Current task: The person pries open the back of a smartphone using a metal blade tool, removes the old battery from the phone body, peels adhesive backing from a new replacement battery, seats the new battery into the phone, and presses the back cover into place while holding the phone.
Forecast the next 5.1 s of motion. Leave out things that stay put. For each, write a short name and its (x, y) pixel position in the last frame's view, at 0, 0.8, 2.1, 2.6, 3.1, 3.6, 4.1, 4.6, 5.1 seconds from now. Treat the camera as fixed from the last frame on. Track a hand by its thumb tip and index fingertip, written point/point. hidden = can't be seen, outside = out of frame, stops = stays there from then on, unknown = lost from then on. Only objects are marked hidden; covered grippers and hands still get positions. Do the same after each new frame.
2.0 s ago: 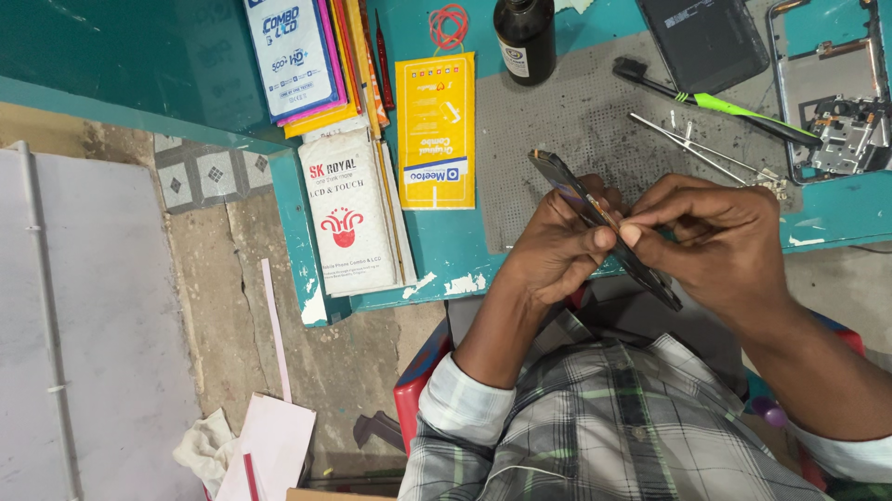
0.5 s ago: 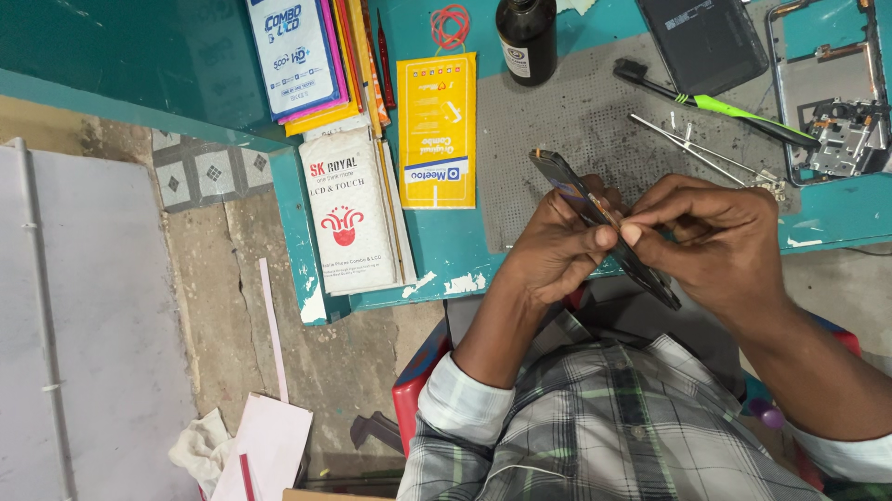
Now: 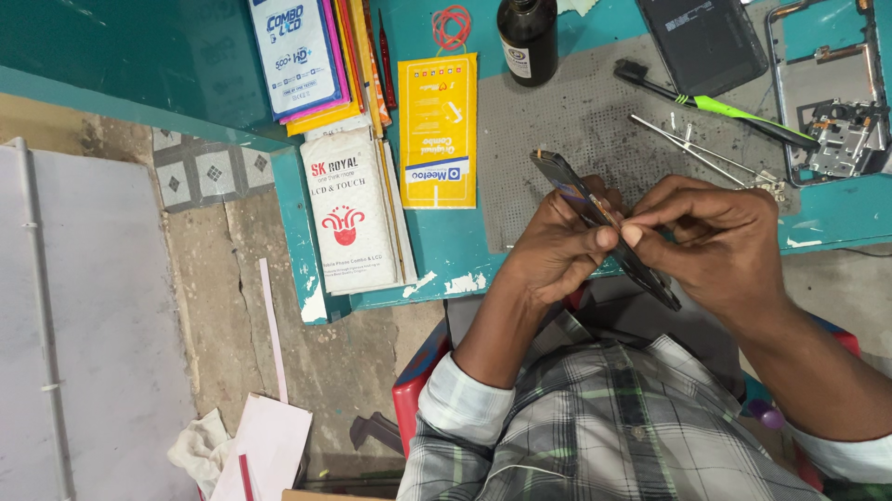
smartphone with printed screen film: (605, 228) (604, 228) (604, 150) (588, 148) (591, 147) (592, 143) stops
left hand: (614, 233)/(598, 213) (613, 233)/(599, 216) (565, 191)/(559, 150) (558, 194)/(548, 150) (560, 186)/(550, 144) (563, 182)/(552, 138) (568, 185)/(556, 143) (518, 170)/(492, 148) (469, 172)/(466, 186)
right hand: (629, 237)/(631, 223) (631, 238)/(633, 226) (643, 169)/(643, 149) (622, 172)/(622, 150) (637, 159)/(628, 142) (639, 157)/(629, 139) (641, 155)/(631, 139) stops

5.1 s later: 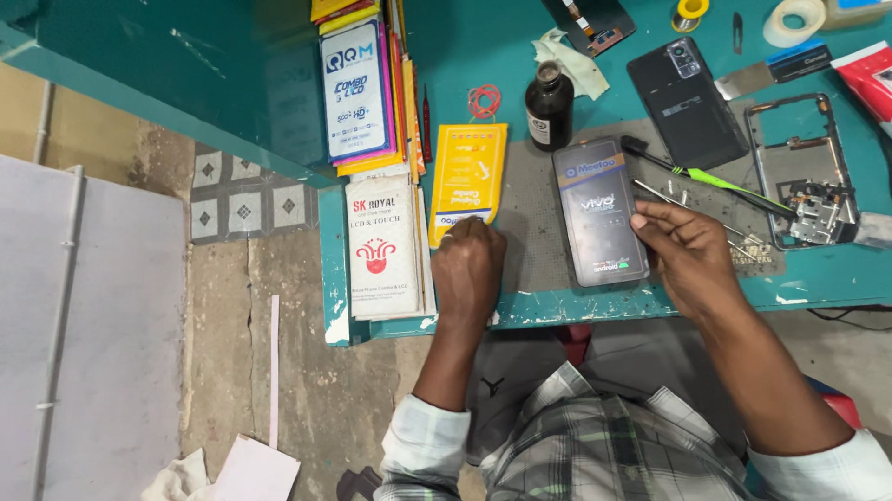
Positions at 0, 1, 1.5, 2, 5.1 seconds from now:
smartphone with printed screen film: (599, 212) (613, 230) (603, 231) (600, 234) (612, 230)
yellow Meetoo packet: (467, 185) (555, 225) (594, 238) (603, 236) (603, 236)
left hand: (485, 229)/(481, 242) (579, 285)/(559, 235) (596, 311)/(551, 220) (587, 302)/(553, 223) unknown
right hand: (641, 224)/(634, 207) (652, 241)/(646, 225) (634, 244)/(632, 230) (632, 251)/(632, 238) (761, 389)/(784, 346)

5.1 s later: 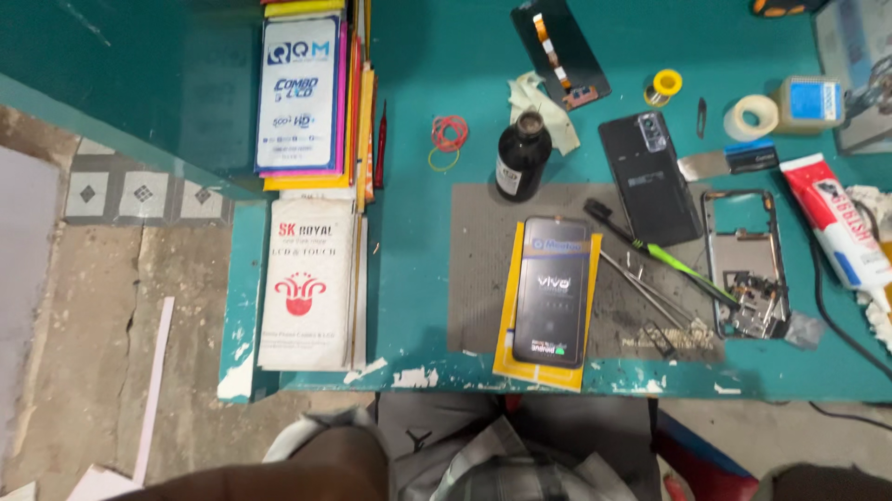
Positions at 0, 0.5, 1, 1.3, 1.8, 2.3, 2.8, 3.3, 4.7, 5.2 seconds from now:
smartphone with printed screen film: (552, 291) (552, 291) (552, 291) (552, 291) (547, 294) (548, 293) (548, 290) (549, 283) (541, 335) (545, 332)
right hand: (662, 457)/(685, 417) (660, 471)/(677, 430) (693, 444)/(714, 414) (621, 356)/(625, 321) (585, 343)/(587, 304) (584, 324)/(575, 301) (582, 321)/(576, 298) (586, 320)/(579, 294) (515, 429)/(534, 366) (520, 430)/(540, 365)

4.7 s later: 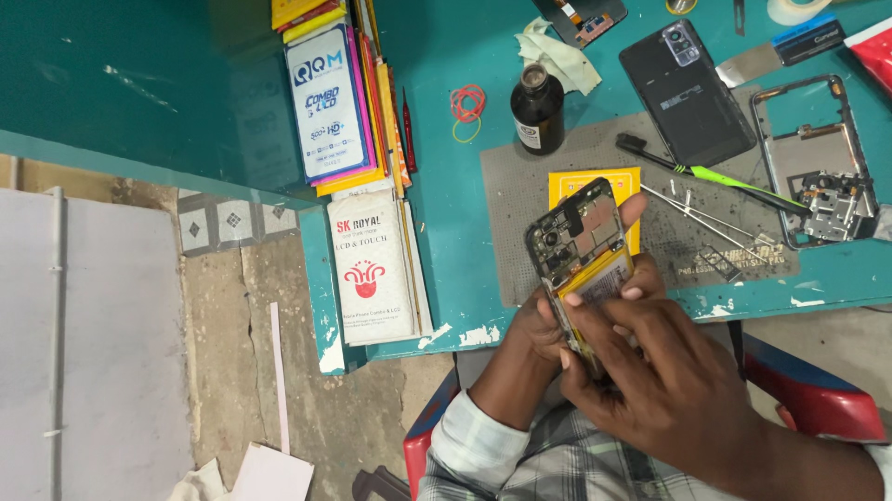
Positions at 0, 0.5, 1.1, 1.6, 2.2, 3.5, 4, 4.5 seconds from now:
smartphone with printed screen film: (591, 271) (591, 268) (598, 252) (616, 267) (623, 264) (628, 271) stops
left hand: (545, 293)/(626, 212) (557, 289)/(626, 204) (584, 276)/(608, 188) (609, 292)/(606, 199) (631, 290)/(604, 193) (626, 287)/(608, 200) (633, 288)/(597, 195) (630, 286)/(608, 192)
right hand: (569, 357)/(573, 296) (574, 357)/(578, 295) (621, 315)/(620, 259) (638, 300)/(642, 260) (646, 298)/(651, 257) stops

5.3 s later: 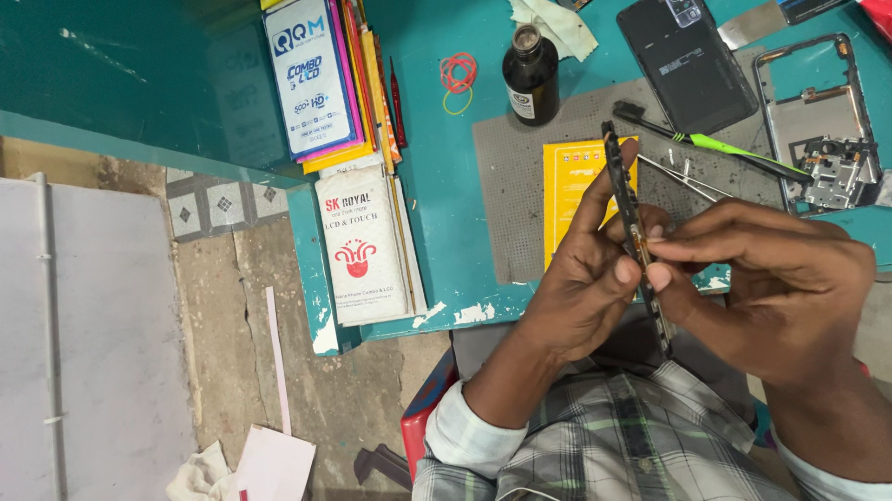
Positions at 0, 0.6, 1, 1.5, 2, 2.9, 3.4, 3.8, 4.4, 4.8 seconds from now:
smartphone with printed screen film: (636, 241) (637, 239) (642, 245) (642, 244) (645, 249) stops
left hand: (627, 271)/(617, 175) (641, 262)/(623, 162) (637, 271)/(631, 171) (652, 274)/(625, 172) (642, 282)/(631, 180) (638, 282)/(641, 179) (638, 285)/(641, 182) (645, 282)/(636, 184) (667, 278)/(627, 177) (669, 282)/(634, 182)
right hand: (655, 274)/(660, 239) (654, 267)/(664, 235) (658, 269)/(667, 238) (656, 268)/(669, 238) (658, 276)/(669, 250) (663, 280)/(674, 254) (669, 270)/(681, 251) (666, 261)/(679, 240) (662, 260)/(683, 242) (670, 264)/(686, 246)

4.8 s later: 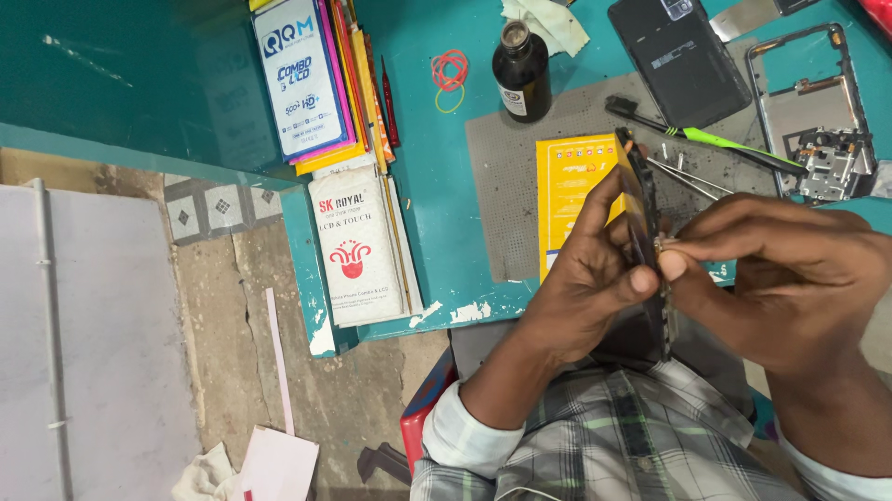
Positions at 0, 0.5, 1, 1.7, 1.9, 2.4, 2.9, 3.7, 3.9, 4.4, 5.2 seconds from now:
smartphone with printed screen film: (643, 244) (641, 245) (588, 206) (571, 184) (566, 183) (562, 196) stops
left hand: (659, 276)/(625, 176) (648, 275)/(622, 180) (593, 204)/(551, 156) (492, 165)/(606, 157) (493, 166)/(609, 166) (488, 181)/(597, 178) (486, 178)/(602, 188) (489, 177)/(606, 185) (488, 175)/(607, 189) (488, 179)/(594, 172) (496, 179)/(605, 181)
right hand: (660, 258)/(676, 239) (661, 256)/(674, 237) (640, 275)/(638, 233) (630, 221)/(617, 194) (626, 219)/(615, 193) (647, 209)/(644, 210) (644, 210)/(640, 211) (616, 220)/(614, 209) (625, 217)/(620, 209) (647, 204)/(646, 200) (591, 286)/(624, 262)

